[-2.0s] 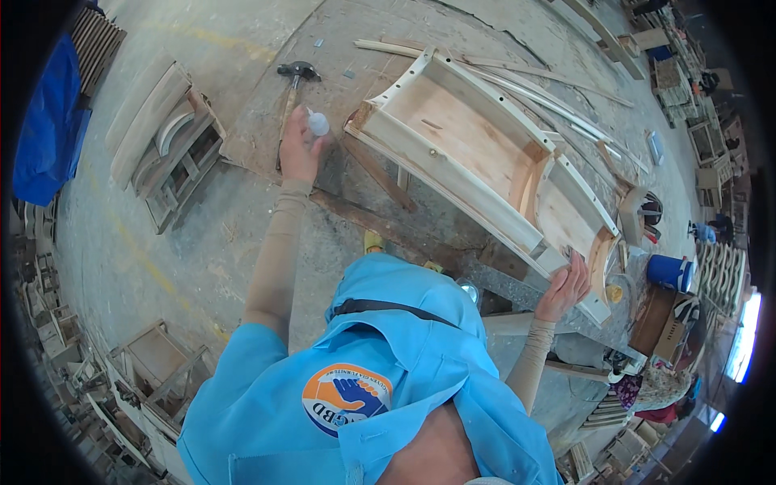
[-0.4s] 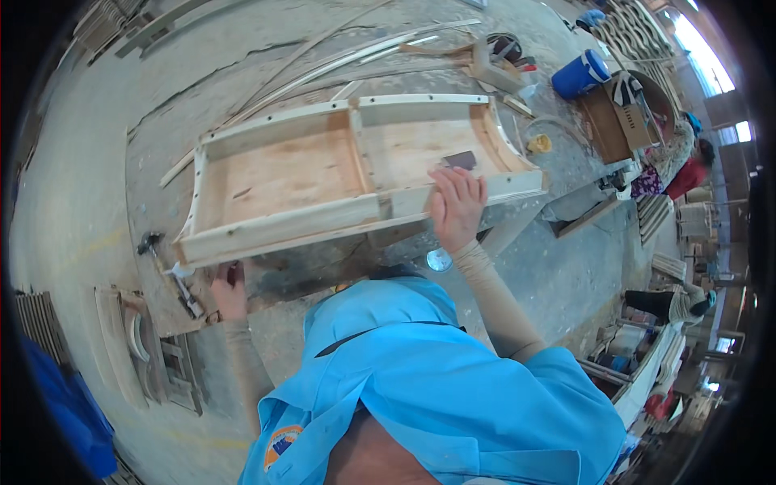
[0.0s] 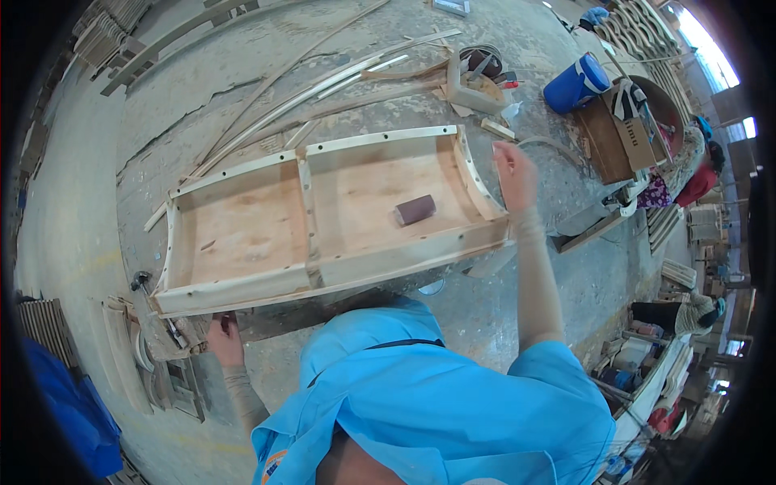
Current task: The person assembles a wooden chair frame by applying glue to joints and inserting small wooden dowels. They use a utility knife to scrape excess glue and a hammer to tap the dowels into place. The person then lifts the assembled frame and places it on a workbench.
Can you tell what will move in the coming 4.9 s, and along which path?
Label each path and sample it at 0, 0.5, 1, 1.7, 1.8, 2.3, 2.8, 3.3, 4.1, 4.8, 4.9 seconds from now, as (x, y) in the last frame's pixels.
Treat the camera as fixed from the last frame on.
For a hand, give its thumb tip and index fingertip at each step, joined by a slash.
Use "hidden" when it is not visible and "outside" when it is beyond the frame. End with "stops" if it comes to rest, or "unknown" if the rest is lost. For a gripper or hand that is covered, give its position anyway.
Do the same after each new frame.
thin wood veneer strip: hidden (417, 69) (417, 69) (417, 69) (417, 69) (447, 46) (298, 278) (219, 321) (232, 323) (220, 322) (221, 322)
left hand: (229, 316)/(227, 311) (237, 339)/(236, 338) (251, 338)/(249, 334) (262, 344)/(257, 341) (261, 343)/(256, 339) (242, 347)/(238, 344) (284, 315)/(283, 306) (203, 345)/(210, 342) (189, 332)/(190, 328) (205, 337)/(207, 339) (205, 336)/(207, 337)
right hand: (496, 156)/(495, 147) (465, 127)/(463, 115) (449, 94)/(443, 90) (444, 56)/(449, 54) (443, 54)/(447, 51) (458, 35)/(458, 34) (300, 262)/(265, 266) (203, 322)/(205, 323) (209, 317)/(212, 320) (214, 337)/(213, 332) (216, 339)/(219, 337)

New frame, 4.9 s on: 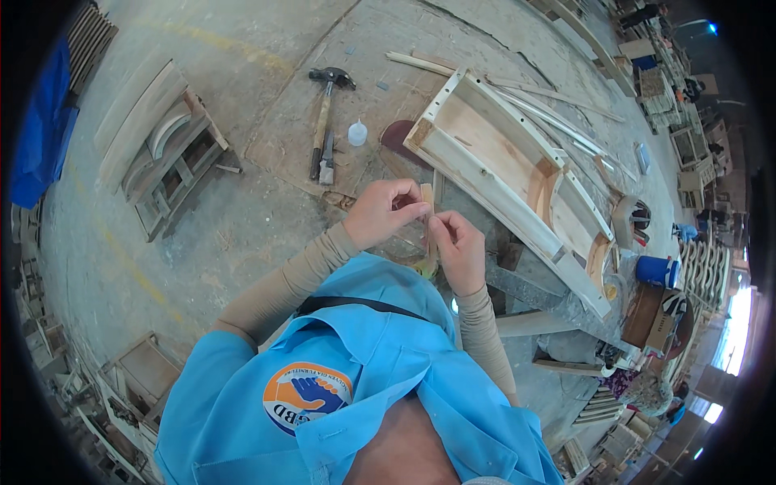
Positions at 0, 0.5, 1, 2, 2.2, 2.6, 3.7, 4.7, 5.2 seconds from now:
thin wood veneer strip: (428, 209) (432, 207) (428, 213) (434, 214) (433, 212) (449, 177) (458, 181) (447, 173) (442, 174)
left hand: (425, 209)/(416, 210) (424, 215)/(422, 209) (425, 217)/(422, 213) (433, 202)/(436, 197) (430, 200)/(431, 196) (411, 178)/(412, 169) (384, 173)/(392, 169) (340, 146)/(336, 126) (359, 144)/(353, 120)
right hand: (434, 222)/(430, 222) (436, 223)/(437, 218) (434, 233)/(433, 219) (440, 223)/(428, 212) (440, 221)/(426, 209) (458, 190)/(458, 181) (465, 190)/(466, 182) (458, 182)/(461, 181) (457, 190)/(458, 182)

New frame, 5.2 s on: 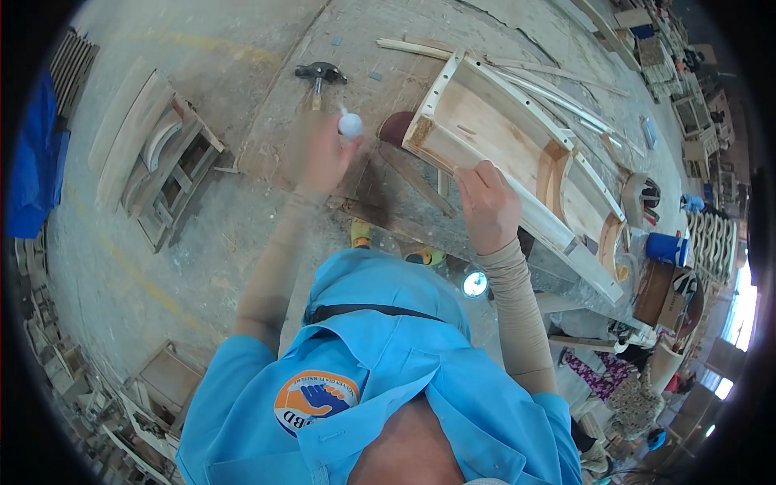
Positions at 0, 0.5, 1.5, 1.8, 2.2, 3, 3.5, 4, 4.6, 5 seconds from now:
small white plastic glue bottle: (349, 125) (327, 121) (385, 112) (394, 108) (409, 100) (411, 94) (398, 89) (320, 75) (351, 107) (352, 106)
left hand: (355, 142)/(347, 116) (310, 126)/(321, 112) (376, 108)/(373, 105) (387, 104)/(383, 101) (404, 102)/(397, 96) (408, 101)/(402, 90) (395, 91)/(386, 84) (290, 67)/(307, 70) (352, 122)/(341, 95) (354, 121)/(343, 93)
right hand: (465, 188)/(465, 180) (457, 198)/(457, 177) (455, 198)/(455, 181) (455, 197)/(454, 180) (456, 196)/(456, 180) (455, 196)/(454, 180) (456, 192)/(452, 175) (458, 189)/(456, 174) (453, 185)/(459, 165) (456, 180)/(460, 175)

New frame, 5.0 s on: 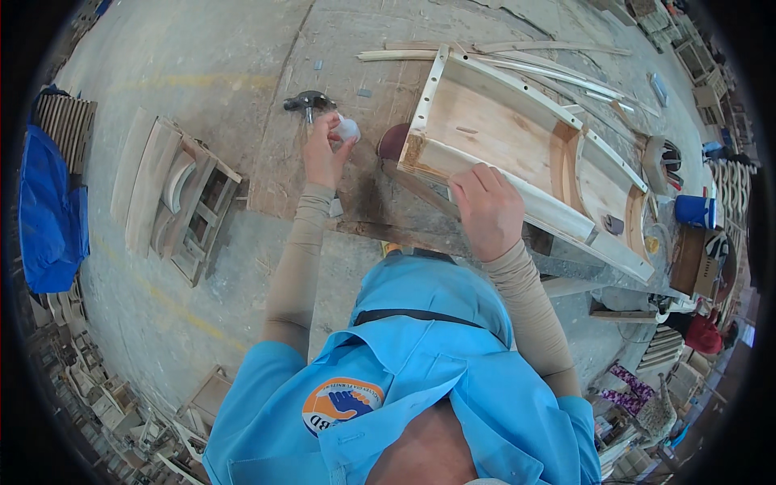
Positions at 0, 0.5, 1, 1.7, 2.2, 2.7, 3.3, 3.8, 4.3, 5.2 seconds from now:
thin wood veneer strip: (434, 175) (436, 173) (437, 174) (434, 177) (431, 177) (428, 176) (429, 174) (435, 176) (462, 200) (462, 211)
utility knife with wrapped handle: (336, 206) (336, 206) (336, 206) (336, 206) (336, 206) (336, 206) (337, 193) (316, 167) (390, 121) hidden
left hand: (354, 141)/(337, 117) (359, 141)/(344, 116) (335, 159)/(313, 129) (333, 189)/(324, 169) (340, 206)/(331, 187) (329, 214)/(321, 185) (332, 214)/(325, 177) (304, 191)/(318, 155) (360, 151)/(384, 131) (376, 181)/(432, 167)
right hand: (458, 191)/(462, 186) (459, 186)/(462, 184) (457, 183)/(465, 181) (459, 183)/(464, 183) (450, 188)/(458, 177) (449, 195)/(454, 187) (455, 197)/(455, 187) (455, 189)/(462, 180) (457, 207)/(432, 215) (441, 205)/(421, 207)

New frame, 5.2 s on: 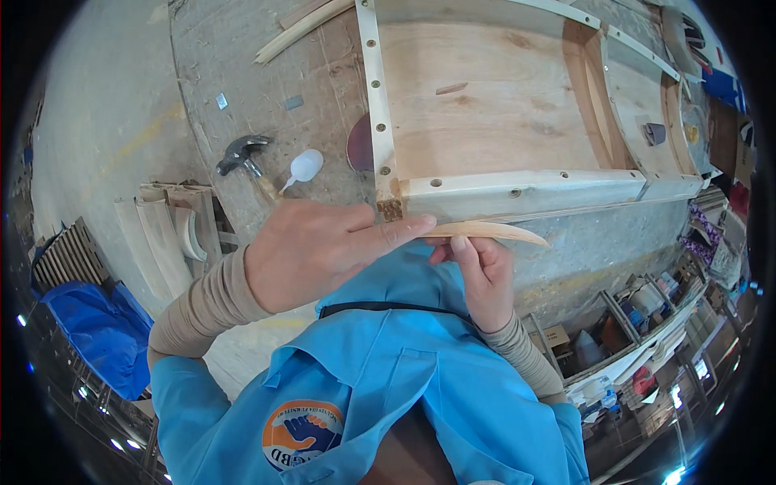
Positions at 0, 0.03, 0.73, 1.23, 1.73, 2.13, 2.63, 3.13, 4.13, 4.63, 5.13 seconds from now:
thin wood veneer strip: (483, 229) (482, 229) (483, 230) (480, 229) (477, 229) (475, 228) (476, 227) (480, 228) (469, 218) (475, 218) (476, 219)
utility knife with wrapped handle: hidden hidden hidden hidden hidden (398, 232) (423, 226) (413, 225) (394, 221) hidden hidden
left hand: (365, 252)/(426, 217) (366, 251)/(426, 217) (378, 242)/(433, 216) (359, 246)/(419, 218) (338, 250)/(402, 221) (322, 251)/(380, 225) (341, 250)/(405, 223) (366, 238)/(422, 216) (332, 254)/(385, 214) (364, 227)/(430, 208) (366, 224)/(437, 206)

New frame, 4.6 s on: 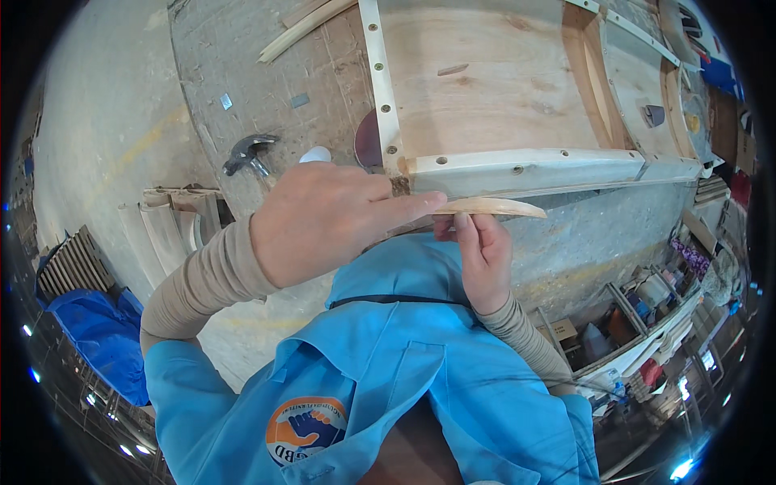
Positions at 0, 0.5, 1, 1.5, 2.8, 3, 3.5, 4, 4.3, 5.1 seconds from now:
thin wood veneer strip: (483, 206) (484, 207) (485, 208) (480, 207) (481, 205) (482, 204) (481, 204) (479, 204) (478, 204) (458, 199)
left hand: (374, 217)/(439, 195) (376, 213)/(446, 193) (378, 216)/(448, 195) (356, 221)/(401, 203) (367, 211)/(438, 192) (370, 212)/(441, 189) (363, 212)/(430, 192) (343, 216)/(398, 201) (334, 219)/(393, 201) (333, 232)/(364, 198)
right hand: (459, 213)/(439, 214) (461, 214)/(442, 214) (463, 215)/(443, 216) (462, 214)/(443, 218) (462, 211)/(442, 216) (463, 211)/(443, 215) (461, 211)/(442, 216) (460, 211)/(441, 215) (460, 211)/(440, 214) (476, 203)/(487, 195)

